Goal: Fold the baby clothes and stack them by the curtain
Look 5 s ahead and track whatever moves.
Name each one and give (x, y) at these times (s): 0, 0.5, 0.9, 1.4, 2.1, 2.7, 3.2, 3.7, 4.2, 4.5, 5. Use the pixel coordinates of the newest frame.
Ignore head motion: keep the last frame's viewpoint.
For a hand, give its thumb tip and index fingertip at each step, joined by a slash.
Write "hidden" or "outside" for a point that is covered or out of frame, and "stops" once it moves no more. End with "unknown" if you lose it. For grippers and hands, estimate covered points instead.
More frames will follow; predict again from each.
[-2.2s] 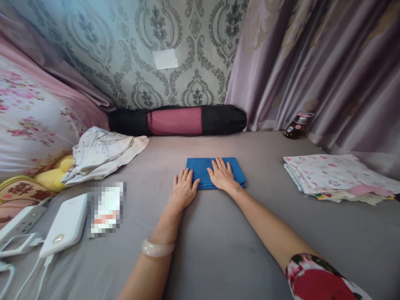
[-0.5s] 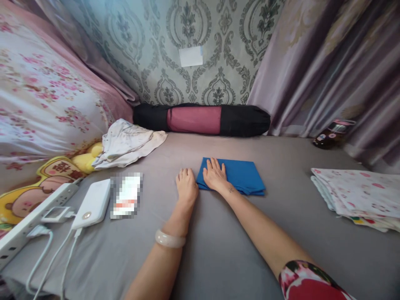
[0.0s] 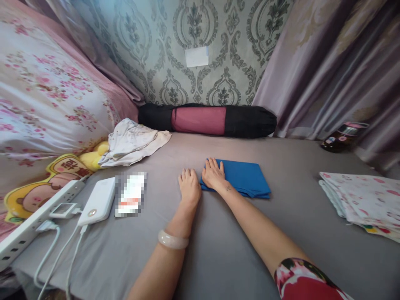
left hand: (194, 180)/(194, 173) (191, 179)/(190, 173) (193, 180)/(193, 173) (200, 178)/(203, 170) (212, 180)/(213, 172) (220, 186)/(215, 173) (219, 186)/(219, 175) (219, 186)/(219, 176) (220, 186)/(218, 176) (221, 187)/(218, 176) (204, 172)/(201, 171)
right hand: (204, 169)/(207, 160) (200, 173)/(203, 165) (201, 169)/(204, 161) (205, 169)/(205, 162) (215, 169)/(216, 160) (226, 170)/(227, 162) (227, 170)/(228, 163) (239, 171)/(243, 163) (238, 174)/(243, 166) (236, 179)/(242, 168) (263, 173)/(260, 175)

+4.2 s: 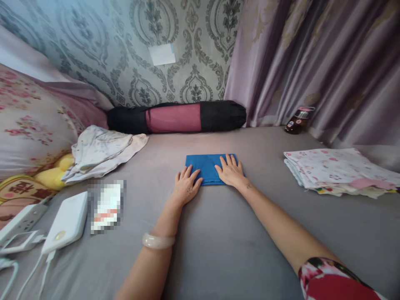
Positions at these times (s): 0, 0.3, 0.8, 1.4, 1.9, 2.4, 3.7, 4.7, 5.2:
folded blue cloth: (214, 169) (214, 169) (214, 170) (214, 171) (216, 170) (267, 158) (358, 160) (351, 166) (351, 166)
left hand: (201, 179)/(200, 171) (202, 180)/(199, 171) (185, 169)/(183, 168) (189, 167)/(186, 168) (195, 162)/(187, 164) (241, 144)/(237, 148) (320, 157)/(319, 162) (323, 175)/(326, 172) (239, 170)/(238, 166)
right hand: (217, 165)/(222, 157) (216, 170)/(221, 159) (239, 161)/(237, 163) (234, 164)/(238, 166) (237, 163)/(240, 166) (289, 148)/(287, 152) outside (359, 151)/(356, 149) (361, 154)/(361, 159)

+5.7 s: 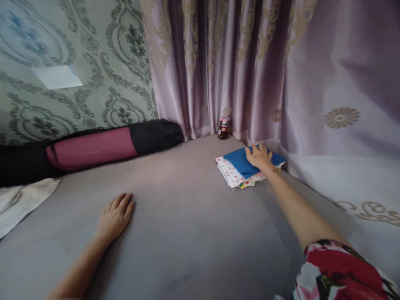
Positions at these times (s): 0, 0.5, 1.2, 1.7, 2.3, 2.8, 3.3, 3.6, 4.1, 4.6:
white baby top with blue trim: outside outside outside outside outside outside outside outside (37, 223) (97, 200)
left hand: (131, 204)/(131, 196) (132, 204)/(131, 196) (132, 202)/(132, 194) (131, 202)/(132, 194) outside/(8, 223) outside outside outside (57, 182)/(55, 173) (99, 181)/(106, 172)
right hand: (248, 148)/(252, 145) (231, 161)/(231, 155) (221, 162)/(222, 158) (155, 201)/(159, 190) (145, 204)/(151, 192) (145, 204)/(150, 192) (145, 204)/(150, 191) (145, 204)/(150, 192) (144, 204)/(150, 192) (141, 190)/(140, 176)

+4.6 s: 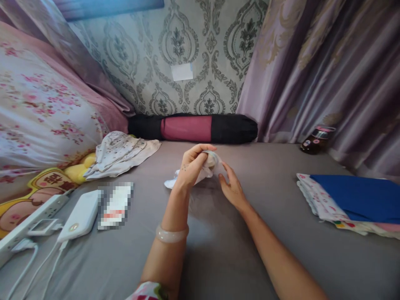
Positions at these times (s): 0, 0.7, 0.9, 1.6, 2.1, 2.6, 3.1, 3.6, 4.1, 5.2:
white baby top with blue trim: (203, 168) (233, 177) (231, 191) (229, 181) (241, 175) (245, 174) (245, 181) (245, 185) (234, 183) (226, 149)
left hand: (209, 155)/(214, 150) (218, 162)/(221, 156) (229, 169)/(230, 170) (223, 158)/(221, 167) (233, 184)/(232, 175) (210, 161)/(216, 160) (224, 163)/(222, 157) (222, 164)/(222, 167) (207, 153)/(205, 157) (189, 118)/(190, 121)
right hand: (220, 174)/(220, 162) (258, 163)/(253, 167) (252, 183)/(254, 191) (246, 161)/(247, 165) (262, 152)/(262, 156) (279, 151)/(281, 153) (268, 158)/(268, 160) (263, 160)/(263, 163) (255, 162)/(255, 165) (269, 115)/(266, 120)

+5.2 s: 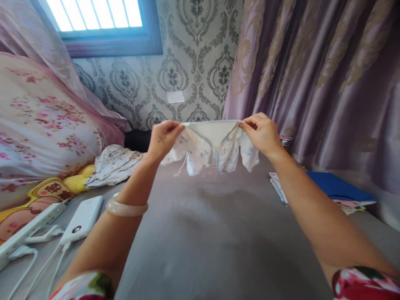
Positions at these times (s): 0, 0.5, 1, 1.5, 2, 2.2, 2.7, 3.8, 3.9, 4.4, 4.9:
white baby top with blue trim: (211, 150) (209, 156) (207, 154) (209, 158) (209, 185) (209, 197) (209, 199) (205, 188) (205, 188) (208, 185) (206, 184)
right hand: (235, 126)/(235, 130) (230, 127)/(231, 131) (227, 127)/(228, 131) (230, 130)/(229, 133) (232, 140)/(233, 145) (225, 158)/(226, 162) (222, 170)/(222, 171) (213, 164)/(214, 165) (213, 164)/(214, 165) (224, 161)/(226, 170) (241, 173)/(243, 174)

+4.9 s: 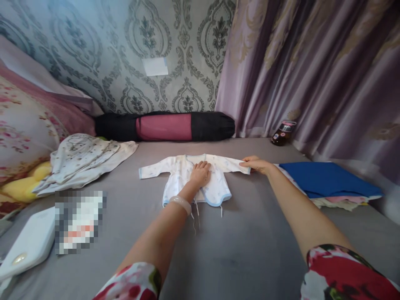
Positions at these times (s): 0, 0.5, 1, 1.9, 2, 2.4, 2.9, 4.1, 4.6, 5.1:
left hand: (208, 172)/(211, 166) (203, 172)/(210, 166) (202, 172)/(209, 167) (144, 164)/(142, 163) (144, 166)/(140, 167) (146, 167)/(144, 168) (141, 163)/(138, 163) (159, 201)/(163, 189) (160, 203)/(173, 189) (181, 202)/(187, 199)
right hand: (238, 165)/(240, 166) (246, 160)/(243, 158) (219, 162)/(215, 158) (196, 156)/(194, 157) (184, 160)/(181, 160) (174, 164)/(176, 157) (172, 166)/(173, 159) (228, 195)/(227, 183) (231, 196)/(220, 182) (223, 197)/(215, 192)

